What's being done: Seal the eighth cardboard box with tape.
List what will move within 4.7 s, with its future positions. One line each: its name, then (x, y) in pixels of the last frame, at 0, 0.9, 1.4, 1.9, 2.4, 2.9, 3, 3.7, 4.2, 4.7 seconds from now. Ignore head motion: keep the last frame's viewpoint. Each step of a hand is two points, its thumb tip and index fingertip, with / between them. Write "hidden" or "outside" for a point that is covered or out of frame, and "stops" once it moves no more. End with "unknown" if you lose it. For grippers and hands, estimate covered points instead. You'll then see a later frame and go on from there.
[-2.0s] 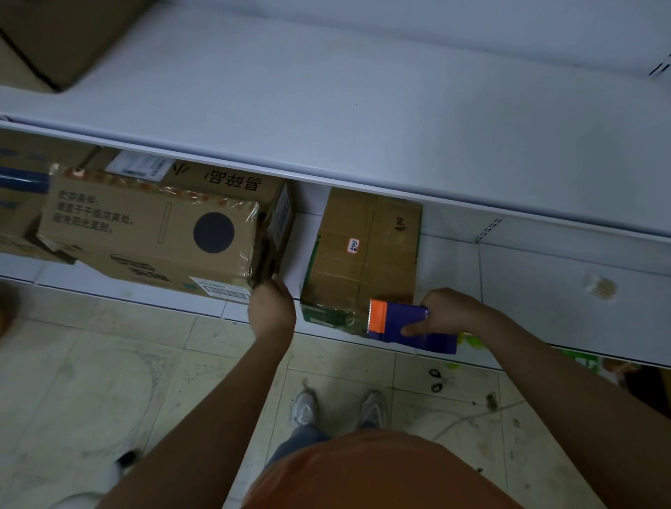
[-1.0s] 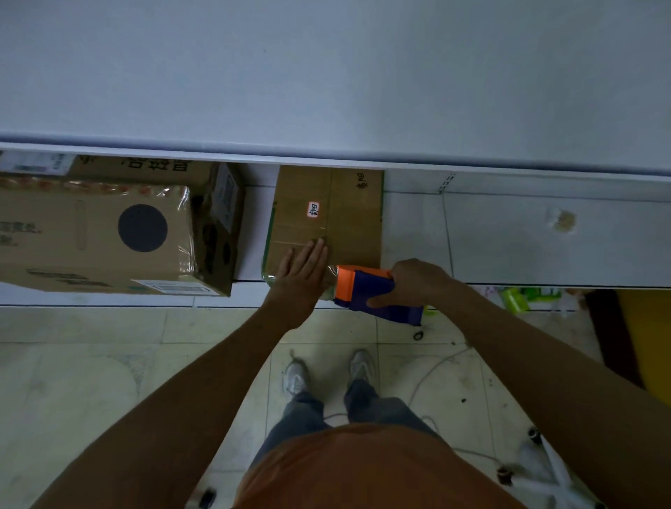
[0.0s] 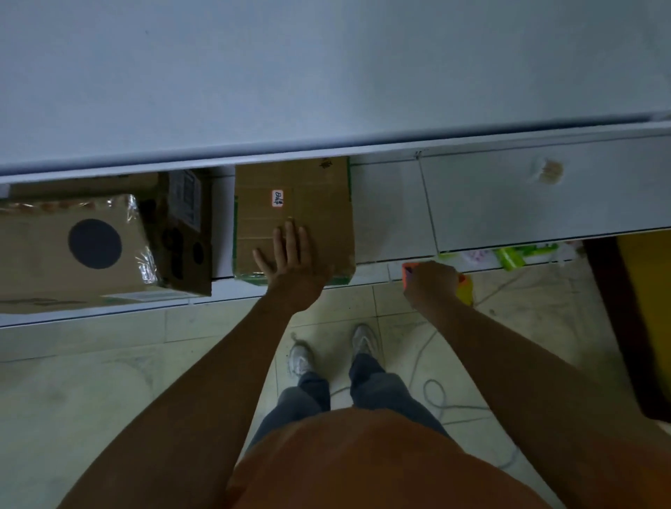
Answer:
blue and orange tape dispenser: (432, 283) (449, 302) (427, 285) (423, 238) (395, 243) (391, 270) (391, 273) (382, 288) (379, 297) (393, 307)
green and brown fruit box: (294, 218) (281, 218) (265, 224) (264, 249) (325, 276) (336, 304) (336, 307) (331, 348) stops
left hand: (332, 262)/(300, 228) (351, 272)/(350, 260) (315, 274)/(274, 240) (267, 350)/(262, 287) (298, 318)/(299, 280) (297, 313)/(275, 296) (298, 303)/(269, 270) (326, 277)/(330, 240) (342, 282)/(349, 279) (286, 257)/(291, 248)
right hand: (414, 281)/(423, 286) (434, 295)/(460, 302) (412, 284)/(436, 291) (409, 243)/(433, 259) (375, 252)/(402, 248) (381, 298)/(401, 271) (384, 298)/(403, 268) (380, 313)/(397, 299) (380, 329)/(400, 319) (385, 321)/(412, 324)

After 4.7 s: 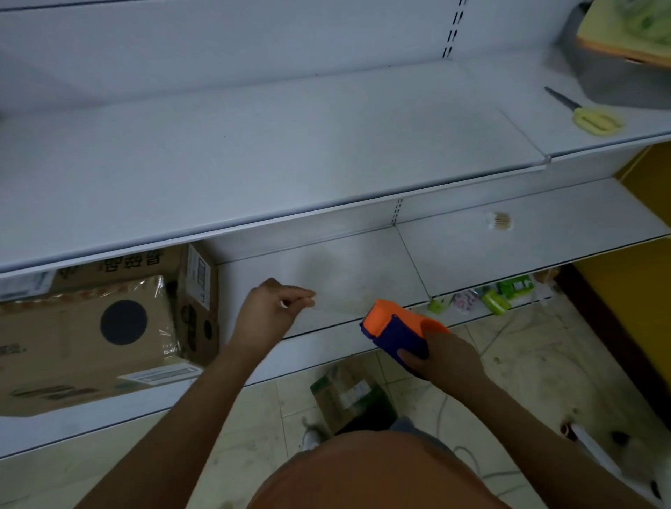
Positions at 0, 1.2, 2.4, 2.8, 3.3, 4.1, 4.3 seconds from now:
blue and orange tape dispenser: (404, 335) (411, 375) (395, 415) (374, 396) (390, 385) (389, 231) (386, 229)
green and brown fruit box: (353, 400) (353, 400) (352, 418) (340, 442) (309, 437) (318, 287) (317, 283)
left hand: (310, 301)/(313, 293) (311, 431)/(312, 406) (344, 471)/(343, 464) (317, 481)/(311, 480) (260, 436)/(252, 420) (282, 285)/(279, 252) (279, 270)/(273, 248)
right hand: (400, 348)/(423, 346) (404, 377)/(407, 384) (396, 416)/(393, 425) (372, 394)/(368, 403) (394, 387)/(381, 392) (391, 214)/(382, 219) (394, 215)/(384, 222)

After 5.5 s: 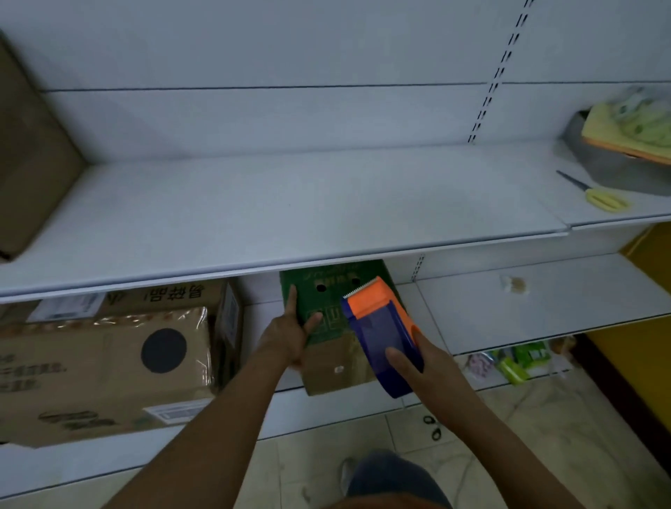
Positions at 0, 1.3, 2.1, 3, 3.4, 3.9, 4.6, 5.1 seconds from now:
blue and orange tape dispenser: (383, 336) (389, 347) (405, 331) (389, 322) (390, 322) (390, 321) (402, 325) (469, 321)
green and brown fruit box: (338, 325) (355, 313) stops
left hand: (320, 312)/(290, 282) (301, 326)/(301, 315) (279, 332)/(282, 327) (292, 335)/(289, 333) (274, 322)/(269, 316) (314, 340)/(317, 327) (340, 333)/(327, 296) (364, 316)/(333, 290)
right hand: (390, 351)/(388, 329) (389, 359)/(389, 346) (401, 345)/(408, 327) (381, 330)/(383, 315) (383, 330)/(382, 318) (381, 330)/(382, 316) (398, 335)/(405, 317) (463, 331)/(490, 320)

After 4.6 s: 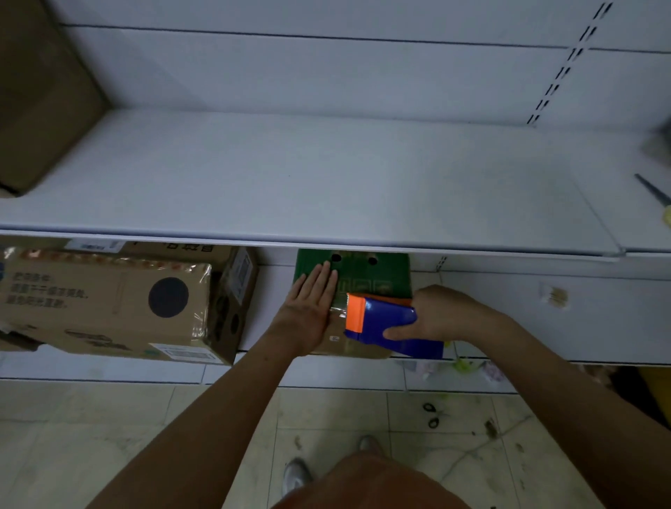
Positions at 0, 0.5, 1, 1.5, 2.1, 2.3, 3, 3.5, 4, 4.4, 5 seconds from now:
blue and orange tape dispenser: (393, 324) (469, 336) (471, 325) (470, 326) (462, 325) (471, 325) (481, 341) (476, 334) (488, 333) (366, 408) (365, 432)
left hand: (332, 317)/(327, 277) (358, 306)/(333, 272) (406, 306)/(410, 269) (421, 299)/(413, 266) (418, 305)/(416, 269) (411, 309)/(424, 274) (426, 298)/(413, 302) (426, 280)/(424, 251) (445, 319)/(454, 285) (302, 383)/(320, 387) (245, 403)/(247, 371)
right hand: (384, 334)/(400, 316) (460, 345)/(494, 340) (456, 328)/(488, 324) (461, 329)/(484, 322) (457, 319)/(479, 326) (458, 314)/(481, 327) (470, 335)/(496, 352) (467, 335)/(490, 346) (484, 364)/(527, 371) (378, 478)/(390, 408) (354, 441)/(380, 444)

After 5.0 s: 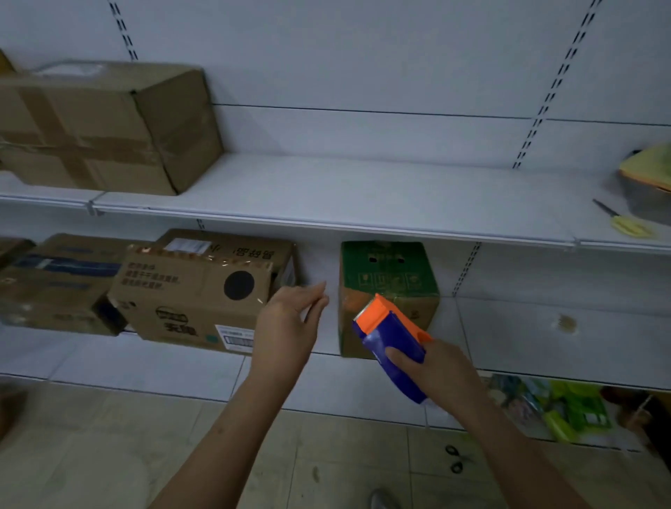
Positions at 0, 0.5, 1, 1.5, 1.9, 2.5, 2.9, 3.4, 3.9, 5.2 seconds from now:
blue and orange tape dispenser: (395, 345) (405, 327) (438, 324) (472, 283) (458, 285) (391, 313) (356, 273) (476, 9) (446, 174) (353, 112)
green and brown fruit box: (388, 292) (388, 292) (388, 292) (390, 292) (383, 300) (302, 370) (233, 345) (202, 16) (314, 166) (257, 139)
left hand: (324, 300)/(324, 283) (399, 385)/(399, 334) (386, 365)/(403, 329) (353, 291)/(347, 273) (354, 304)/(348, 292) (242, 321)/(238, 312) (71, 292)/(99, 264) outside (314, 236)/(275, 184) (314, 131)/(277, 95)
right hand: (388, 347)/(406, 358) (408, 302)/(396, 328) (438, 314)/(432, 332) (474, 283)/(466, 286) (460, 282)/(451, 290) (396, 306)/(384, 312) (360, 262)/(346, 264) outside/(459, 6) (457, 161)/(430, 180) (357, 99)/(349, 111)

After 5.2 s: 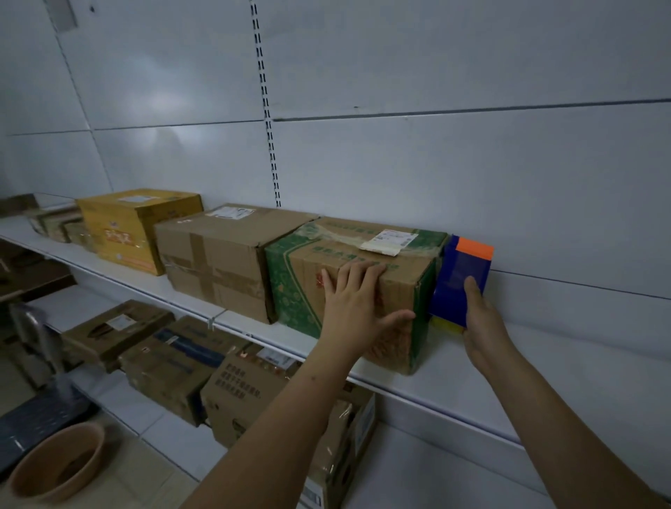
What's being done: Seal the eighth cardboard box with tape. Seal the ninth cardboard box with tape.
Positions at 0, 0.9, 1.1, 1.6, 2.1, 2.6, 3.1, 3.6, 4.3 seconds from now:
blue and orange tape dispenser: (460, 282) (417, 331) (328, 403) (299, 455) (297, 405) (289, 418) (305, 466) (287, 449) (228, 405)
brown cardboard box with black circle: (283, 420) (283, 420) (283, 420) (283, 420) (283, 420) (284, 414) (304, 440) (300, 433) (321, 458)
left hand: (413, 308)/(382, 264) (323, 422)/(318, 374) (273, 499)/(273, 450) (216, 494)/(219, 462) (218, 413)/(215, 397) (225, 385)/(209, 378) (217, 435)/(199, 449) (227, 406)/(217, 439) (214, 442)/(210, 438)
right hand: (466, 273)/(456, 278) (420, 340)/(411, 348) (328, 400)/(337, 422) (297, 446)/(302, 460) (292, 394)/(301, 419) (275, 414)/(302, 430) (292, 446)/(308, 452) (281, 430)/(288, 449) (214, 389)/(234, 416)

